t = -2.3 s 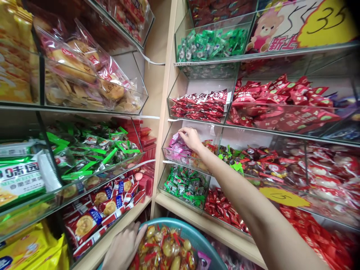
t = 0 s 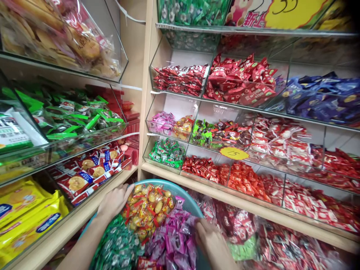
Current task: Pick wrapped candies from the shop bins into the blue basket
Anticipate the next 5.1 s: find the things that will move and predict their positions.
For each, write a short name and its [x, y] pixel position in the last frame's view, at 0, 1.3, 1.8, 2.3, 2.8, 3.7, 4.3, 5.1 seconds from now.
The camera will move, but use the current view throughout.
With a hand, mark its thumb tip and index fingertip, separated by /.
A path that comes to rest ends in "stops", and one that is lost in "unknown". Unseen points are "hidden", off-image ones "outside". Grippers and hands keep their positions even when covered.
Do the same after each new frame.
blue plastic basket: [147, 236] [152, 201] [151, 202] [150, 211] [150, 220] [150, 248] [148, 241] [147, 225]
purple wrapped candy: hidden hidden [163, 113] [169, 140] [174, 174] [174, 205] [179, 203] [179, 203]
left hand: [132, 188]/[129, 190] [122, 196]/[134, 184] [119, 196]/[133, 185] [122, 193]/[131, 185] [125, 192]/[132, 186] [133, 188]/[129, 190] [132, 190]/[129, 190] [124, 193]/[131, 187]
right hand: [199, 229]/[195, 235] [156, 114]/[160, 114] [164, 111]/[167, 108] [177, 145]/[171, 137] [187, 178]/[178, 167] [183, 208]/[174, 205] [174, 246]/[174, 251] [179, 225]/[181, 228]

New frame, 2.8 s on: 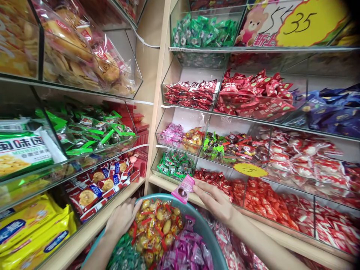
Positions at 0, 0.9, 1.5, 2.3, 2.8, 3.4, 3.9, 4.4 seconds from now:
blue plastic basket: [157, 241] outside [155, 268] [155, 248] [161, 223] [164, 213] [164, 213] [161, 220]
purple wrapped candy: [183, 189] [183, 224] [189, 222] stops
purple wrapped candy: hidden hidden hidden hidden hidden hidden [172, 124] [176, 142]
left hand: [133, 206]/[139, 200] [141, 203]/[136, 205] [140, 205]/[136, 205] [132, 208]/[139, 201] [124, 213]/[140, 201] [123, 213]/[141, 201] [124, 214]/[140, 202] [127, 212]/[140, 200]
right hand: [200, 197]/[191, 185] [195, 232]/[185, 227] outside [191, 253]/[192, 256] [181, 139]/[176, 138] [176, 130]/[173, 125] [176, 126]/[172, 122] [181, 151]/[180, 141]

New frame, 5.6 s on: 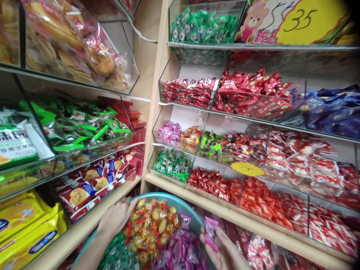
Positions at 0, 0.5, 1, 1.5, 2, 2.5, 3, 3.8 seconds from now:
blue plastic basket: [149, 240] outside outside [151, 259] [148, 268] [145, 243] outside [150, 230]
purple wrapped candy: [211, 232] [214, 241] [206, 228] [198, 221] [195, 219] [196, 224] [198, 228] hidden
left hand: [123, 209]/[135, 199] [135, 204]/[132, 204] [135, 204]/[131, 207] [134, 204]/[130, 204] [135, 204]/[127, 203] [125, 208]/[127, 200] [133, 205]/[127, 202] [115, 215]/[132, 200]
right hand: [216, 232]/[212, 227] [215, 243]/[214, 239] [205, 230]/[205, 225] [199, 222]/[198, 220] [194, 220]/[194, 218] [195, 227]/[194, 225] [200, 229]/[200, 227] [191, 194]/[187, 196]

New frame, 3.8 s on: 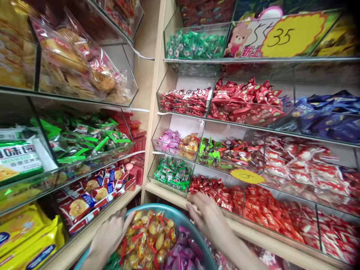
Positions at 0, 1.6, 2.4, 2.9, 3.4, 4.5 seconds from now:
blue plastic basket: [151, 244] [156, 223] outside outside outside [149, 249]
purple wrapped candy: hidden [177, 126] [186, 206] [187, 217] [194, 234] [184, 231]
left hand: [115, 227]/[132, 210] [122, 228]/[130, 211] [130, 217]/[127, 210] [133, 216]/[127, 214] [134, 215]/[128, 214] [118, 225]/[132, 210]
right hand: [190, 203]/[187, 206] [174, 126]/[178, 122] [191, 195]/[186, 199] [186, 225]/[188, 203] [195, 242]/[196, 217] [189, 232]/[184, 224]

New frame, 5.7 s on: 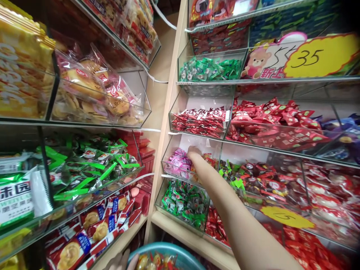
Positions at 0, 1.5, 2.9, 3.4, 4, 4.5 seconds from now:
purple wrapped candy: hidden [188, 150] outside outside outside outside

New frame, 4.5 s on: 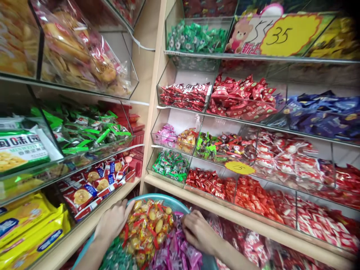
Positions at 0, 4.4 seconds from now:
blue plastic basket: [147, 240] [146, 250]
right hand: [185, 228]/[186, 232] [213, 254]/[207, 261]

